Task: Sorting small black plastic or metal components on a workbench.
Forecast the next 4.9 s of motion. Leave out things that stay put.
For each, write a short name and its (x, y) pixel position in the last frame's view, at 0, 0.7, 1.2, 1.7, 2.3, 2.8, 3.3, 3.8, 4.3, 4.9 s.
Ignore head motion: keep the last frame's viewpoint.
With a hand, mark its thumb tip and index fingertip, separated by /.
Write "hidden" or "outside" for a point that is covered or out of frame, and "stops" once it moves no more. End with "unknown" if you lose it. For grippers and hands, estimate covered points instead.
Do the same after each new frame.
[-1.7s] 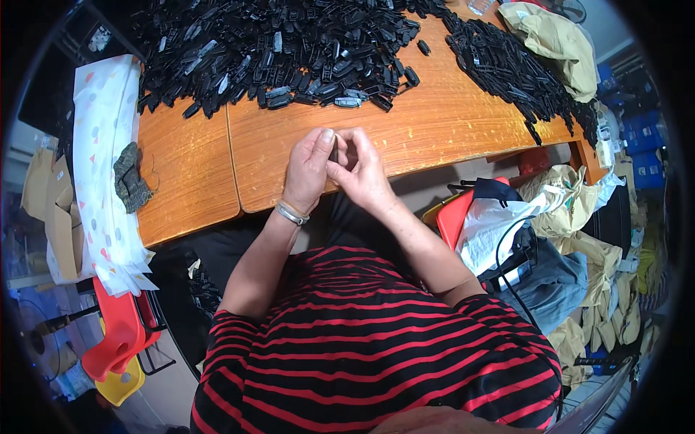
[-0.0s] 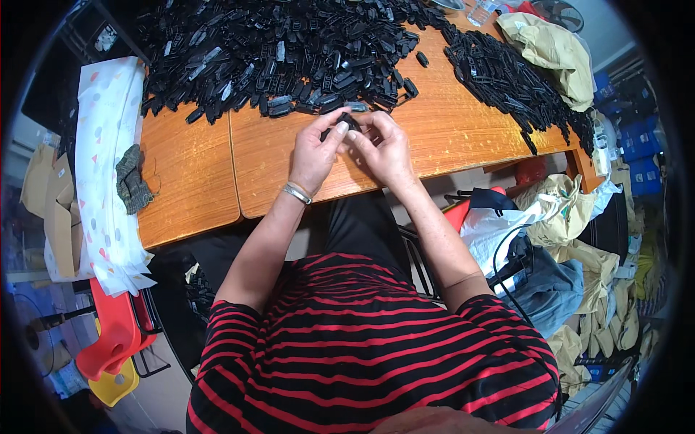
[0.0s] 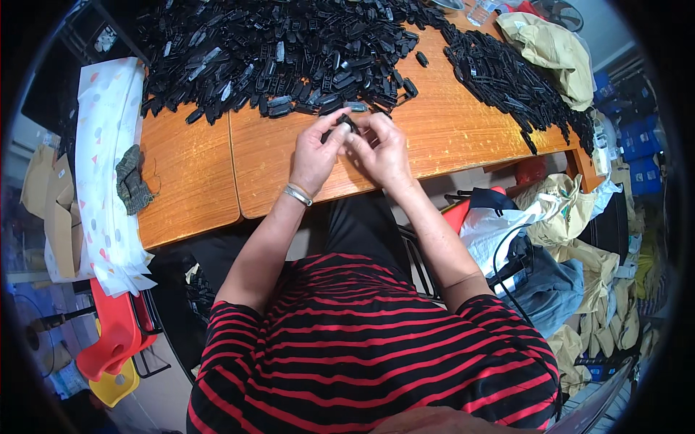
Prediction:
glossy black plastic clip cover: (355, 106) (355, 106) (353, 110) (343, 126) (326, 125) (325, 124) (331, 128) (340, 142) hidden hidden
black plastic clip frame: hidden hidden (362, 95) (362, 98) (348, 130) (344, 126) (344, 131) (338, 146) hidden hidden
black plastic clip cover: (381, 107) (381, 107) (381, 107) (381, 107) (381, 107) (381, 107) (381, 107) (381, 107) (387, 111) (361, 116)
left hand: (347, 129)/(351, 115) (345, 117)/(347, 136) (348, 116)/(345, 108) (345, 131)/(340, 121) (336, 127)/(337, 118) (327, 127)/(332, 116) (333, 132)/(335, 118) (333, 125)/(345, 141) (386, 126)/(382, 116) (354, 120)/(354, 119)
right hand: (349, 133)/(358, 124) (348, 150)/(352, 137) (369, 98)/(366, 95) (362, 102)/(366, 96) (350, 138)/(350, 122) (345, 136)/(346, 125) (346, 139)/(348, 125) (323, 158)/(340, 136) (390, 112)/(388, 102) (389, 110)/(391, 102)

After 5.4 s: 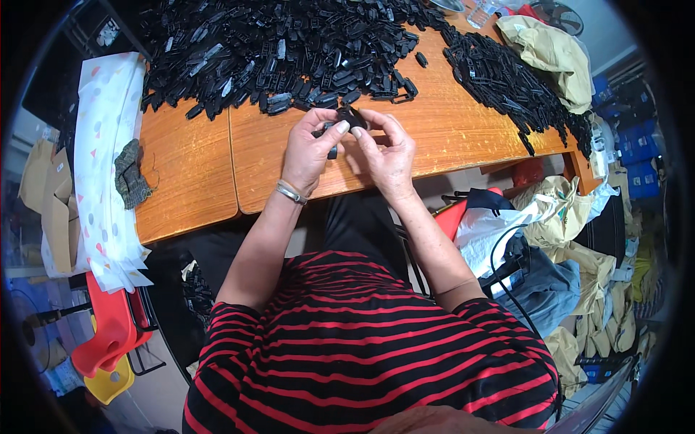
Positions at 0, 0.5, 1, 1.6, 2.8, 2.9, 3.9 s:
black plastic clip cover: (340, 118) (331, 135) (330, 126) (337, 126) (328, 149) (325, 151) hidden
black plastic clip frame: (356, 118) (347, 130) (350, 127) (361, 122) (333, 149) (329, 151) hidden
black plastic clip frame: (402, 99) (402, 99) (402, 99) (402, 99) (402, 99) (402, 99) (388, 108)
left hand: (343, 123)/(340, 115) (340, 136)/(343, 127) (340, 126)/(336, 117) (347, 128)/(342, 125) (319, 134)/(331, 138) (317, 136)/(329, 140) (338, 111)/(335, 100)
right hand: (356, 130)/(362, 112) (348, 141)/(352, 125) (350, 136)/(352, 125) (359, 131)/(363, 120) (321, 163)/(329, 138) (317, 164)/(324, 140) (391, 111)/(398, 105)

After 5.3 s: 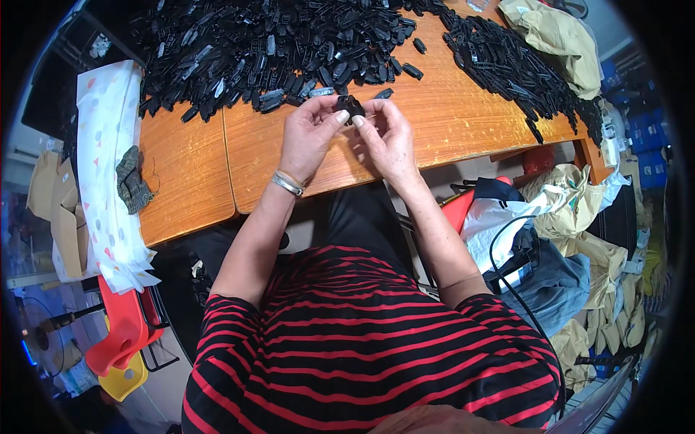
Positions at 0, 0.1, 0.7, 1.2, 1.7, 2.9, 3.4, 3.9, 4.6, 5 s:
black plastic clip cover: (383, 94) (383, 94) (383, 94) (384, 93) (366, 111) (344, 111) (342, 113) (339, 134) hidden hidden
black plastic clip frame: hidden hidden hidden hidden (368, 71) (354, 112) (352, 113) (343, 135) hidden hidden
black plastic clip frame: hidden hidden hidden hidden hidden (368, 89) (368, 89) (368, 89) (369, 86) (366, 104)
left hand: (344, 114)/(342, 99) (344, 114)/(342, 99) (339, 118)/(349, 131) (381, 91)/(379, 85) (360, 121)/(353, 119) (348, 120)/(347, 111) (346, 120)/(347, 109) (334, 115)/(346, 129) (323, 102)/(317, 97) (328, 112)/(321, 106)
right hand: (356, 119)/(361, 111) (355, 120)/(361, 110) (336, 147)/(353, 125) (395, 91)/(397, 87) (359, 76)/(377, 74) (359, 120)/(361, 112) (353, 123)/(357, 111) (324, 143)/(343, 117) (368, 94)/(378, 84) (366, 111)/(377, 104)

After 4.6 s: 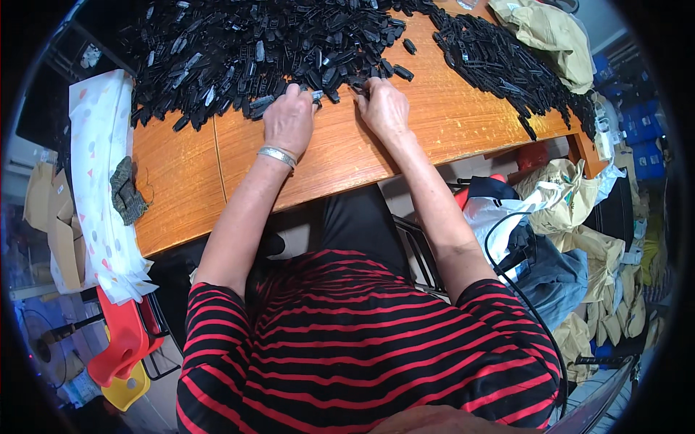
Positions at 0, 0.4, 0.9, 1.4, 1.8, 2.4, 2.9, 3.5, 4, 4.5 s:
black plastic clip cover: (308, 103) (314, 110) (328, 111) (321, 121) (316, 142) hidden hidden hidden hidden hidden
black plastic clip frame: (359, 89) (357, 107) (341, 112) (330, 125) (320, 143) hidden hidden hidden hidden hidden
black plastic clip pieces: hidden hidden hidden hidden (356, 82) (359, 78) (354, 103) (336, 125) (321, 131) (322, 129)
left hand: (314, 107)/(307, 101) (319, 116)/(311, 110) (328, 115)/(328, 107) (329, 127)/(327, 113) (309, 121)/(324, 133) (178, 281)/(173, 276) (287, 161)/(287, 152) (330, 131)/(334, 117) (319, 135)/(317, 119) (314, 132)/(316, 122)
right hand: (358, 96)/(368, 86) (357, 114)/(368, 107) (342, 122)/(345, 114) (333, 136)/(338, 122) (311, 153)/(316, 124) (358, 83)/(365, 70) (354, 110)/(368, 103) (340, 134)/(348, 131) (330, 141)/(329, 131) (333, 136)/(335, 125)

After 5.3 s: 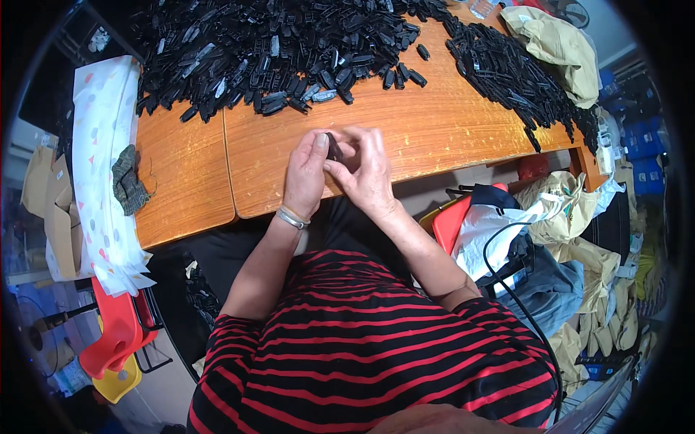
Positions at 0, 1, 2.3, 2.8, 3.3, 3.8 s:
glossy black plastic clip cover: (324, 95) (326, 99) (322, 118) (321, 113) (319, 125) (321, 135)
black plastic clip frame: hidden hidden hidden (408, 68) (340, 118) (336, 131)
left hand: (325, 133)/(340, 137) (325, 102)/(321, 94) (325, 124)/(319, 117) (322, 119)/(319, 107) (325, 121)/(327, 107) (332, 142)/(336, 134)
right hand: (332, 157)/(347, 131) (397, 86)/(395, 69) (375, 76)/(374, 61) (398, 71)/(402, 60) (338, 129)/(336, 104) (340, 140)/(343, 125)

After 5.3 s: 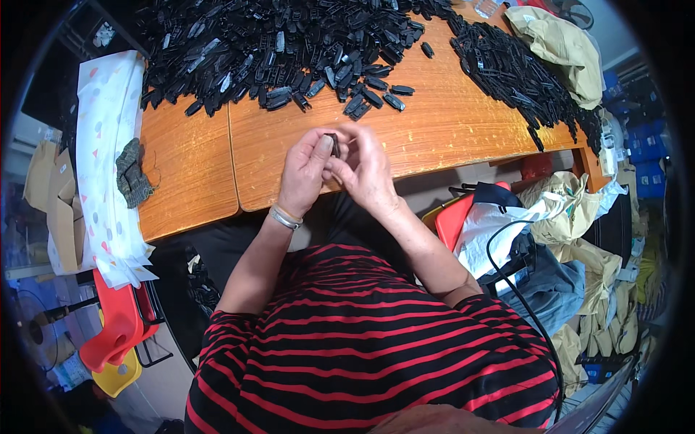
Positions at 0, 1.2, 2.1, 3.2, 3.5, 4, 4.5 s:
black plastic clip cover: hidden (352, 102) (343, 112) (338, 132) (342, 140) (349, 141) (300, 165)
black plastic clip frame: (377, 71) (381, 69) (356, 106) (347, 131) hidden hidden hidden
left hand: (329, 135)/(344, 140) (357, 104)/(346, 101) (341, 116)/(340, 102) (336, 112)/(348, 124) (340, 121)/(350, 131) (351, 144)/(354, 131) (283, 119)/(285, 113)
right hand: (327, 156)/(344, 122) (386, 78)/(390, 70) (359, 115)/(360, 103) (329, 145)/(340, 117) (333, 150)/(343, 123) (351, 148)/(347, 111) (309, 168)/(310, 155)

